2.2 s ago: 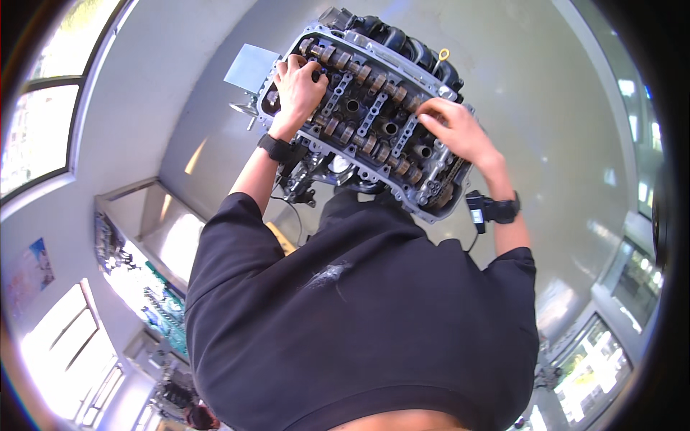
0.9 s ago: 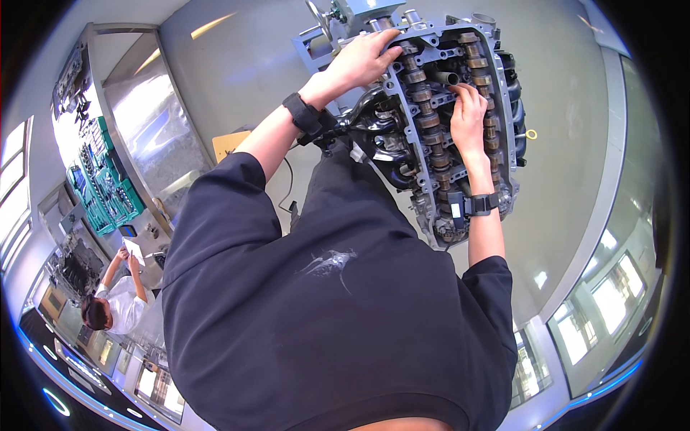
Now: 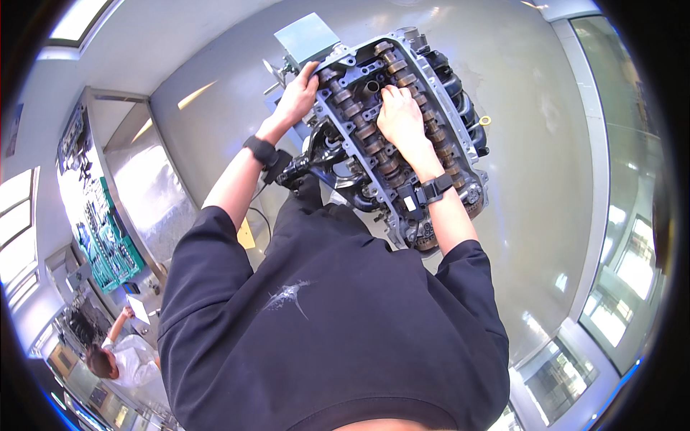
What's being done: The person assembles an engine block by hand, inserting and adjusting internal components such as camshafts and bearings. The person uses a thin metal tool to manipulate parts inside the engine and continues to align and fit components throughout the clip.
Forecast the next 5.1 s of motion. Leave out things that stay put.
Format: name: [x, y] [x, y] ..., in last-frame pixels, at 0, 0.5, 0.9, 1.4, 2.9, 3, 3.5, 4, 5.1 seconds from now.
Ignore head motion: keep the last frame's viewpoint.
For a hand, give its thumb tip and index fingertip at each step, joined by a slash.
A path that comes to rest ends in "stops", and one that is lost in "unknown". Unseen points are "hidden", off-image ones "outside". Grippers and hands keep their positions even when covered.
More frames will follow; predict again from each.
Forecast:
left hand: [317, 76]/[316, 63] [333, 91]/[335, 78] [335, 84]/[336, 68] [334, 83]/[335, 67] [328, 87]/[327, 73] [327, 84]/[326, 69] [326, 82]/[327, 67] [328, 86]/[328, 70] [326, 93]/[326, 77]
right hand: [384, 105]/[386, 93] [392, 108]/[389, 98] [395, 104]/[402, 88] [392, 100]/[401, 91] [379, 113]/[391, 98] [378, 110]/[391, 95] [377, 107]/[393, 90] [378, 112]/[396, 94] [386, 119]/[391, 115]

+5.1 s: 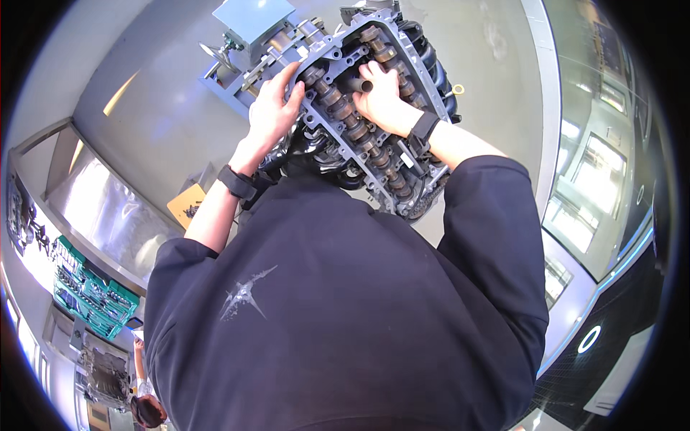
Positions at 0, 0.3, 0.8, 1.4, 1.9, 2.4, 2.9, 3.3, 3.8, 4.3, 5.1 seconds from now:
right hand: [360, 96]/[363, 90] [365, 88]/[367, 78] [368, 75]/[370, 73] [374, 77]/[372, 72] [381, 82]/[373, 72] [371, 84]/[366, 68] [363, 83]/[365, 66] [358, 87]/[360, 69] [356, 89]/[359, 67] [353, 84]/[359, 74] [388, 99]/[385, 89]

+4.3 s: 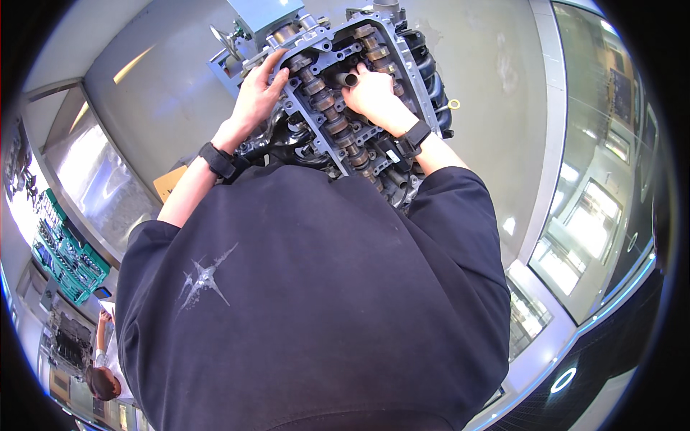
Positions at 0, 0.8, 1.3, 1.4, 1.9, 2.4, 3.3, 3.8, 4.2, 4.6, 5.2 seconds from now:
left hand: [287, 71]/[283, 50] [280, 66]/[281, 50] [361, 70]/[354, 69] [363, 73]/[351, 72] [360, 76]/[345, 66] [356, 71]/[347, 65] [359, 69]/[367, 68] [339, 53]/[352, 58] [343, 63]/[351, 62] [349, 64]/[357, 60] [339, 57]/[352, 59]
right hand: [346, 87]/[355, 77] [376, 101]/[375, 92] [399, 148]/[396, 139] [401, 156]/[399, 147] [397, 167]/[394, 158] [392, 169]/[387, 162] [394, 164]/[390, 156] [395, 165]/[391, 158] [392, 162]/[388, 156] [391, 150]/[389, 143] [382, 155]/[384, 145]

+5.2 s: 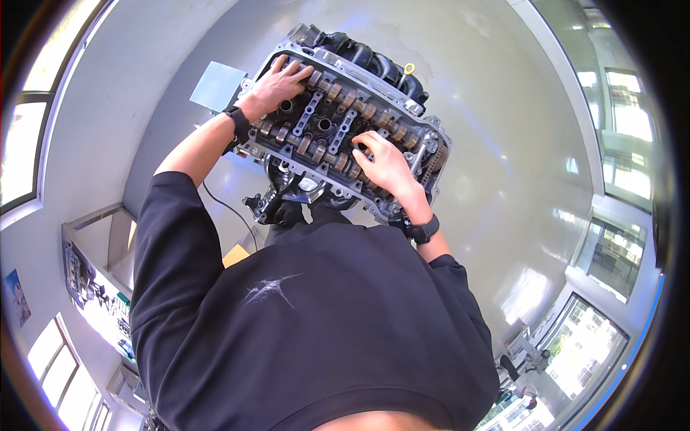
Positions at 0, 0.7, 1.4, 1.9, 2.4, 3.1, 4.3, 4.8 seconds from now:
oil dipstick with yellow ring handle: [410, 68] [412, 71] [412, 70] [511, 63] hidden [484, 27] [369, 157] [374, 116]
left hand: [285, 95]/[296, 91] [253, 106]/[265, 97] [199, 148]/[205, 143] [195, 165]/[199, 158] [221, 134]/[231, 126] [142, 178]/[145, 134] [109, 228]/[117, 222] [254, 144]/[251, 147]
right hand: [359, 151]/[359, 142] [408, 71]/[420, 60] [413, 66]/[412, 64] unknown

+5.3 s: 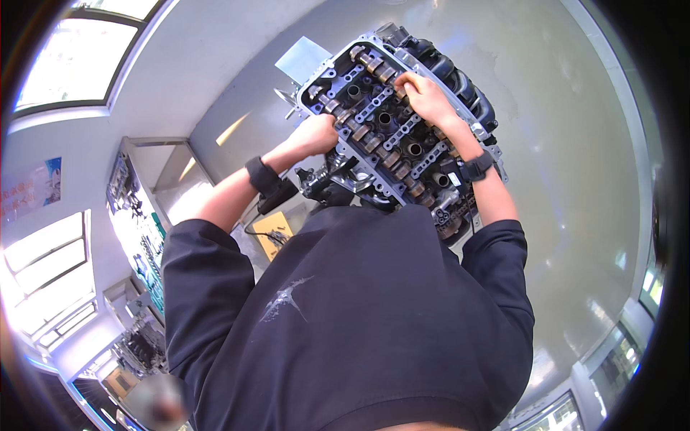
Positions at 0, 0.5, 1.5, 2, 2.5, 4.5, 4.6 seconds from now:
oil dipstick with yellow ring handle: hidden hidden hidden hidden hidden [135, 182] [149, 179]
left hand: [331, 128]/[328, 132] [354, 127]/[348, 127] [345, 130]/[345, 130] [336, 132]/[336, 135] [295, 122]/[296, 124] [326, 109]/[326, 109] [328, 110]/[331, 109]
right hand: [406, 82]/[399, 83] [398, 82]/[389, 80] [394, 92]/[383, 81] [393, 92]/[383, 83] [380, 100]/[381, 90] [383, 109]/[385, 97] [382, 108]/[385, 96]

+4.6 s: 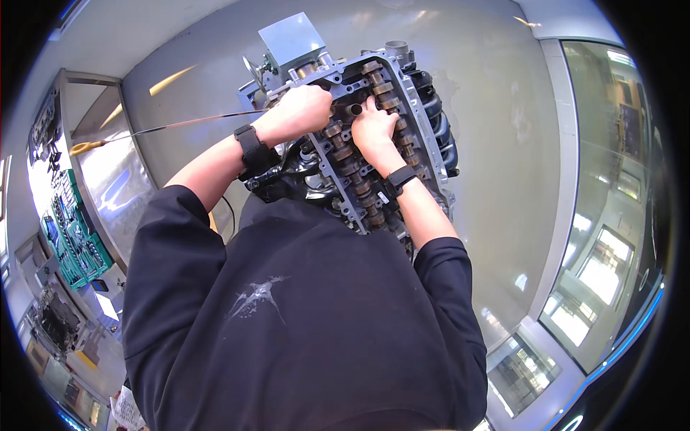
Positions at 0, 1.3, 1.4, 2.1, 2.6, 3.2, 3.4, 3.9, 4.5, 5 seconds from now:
oil dipstick with yellow ring handle: [84, 148] [108, 115] [112, 112] [110, 117] [109, 125] [89, 138] [41, 155] [37, 196] [97, 188] [94, 183]
left hand: [317, 112]/[317, 109] [302, 121]/[305, 112] [301, 121]/[304, 112] [301, 116]/[307, 110] [303, 115]/[309, 109] [290, 87]/[290, 87] [302, 95]/[307, 94] [310, 103]/[313, 102] [305, 120]/[310, 114] [305, 121]/[309, 116]
right hand: [363, 121]/[367, 109] [360, 119]/[367, 111] [360, 118]/[366, 110] [352, 119]/[362, 108] [350, 119]/[374, 104] [395, 118]/[394, 111] [391, 113]/[387, 107] [378, 117]/[372, 108] [373, 120]/[368, 110] [365, 121]/[364, 109]

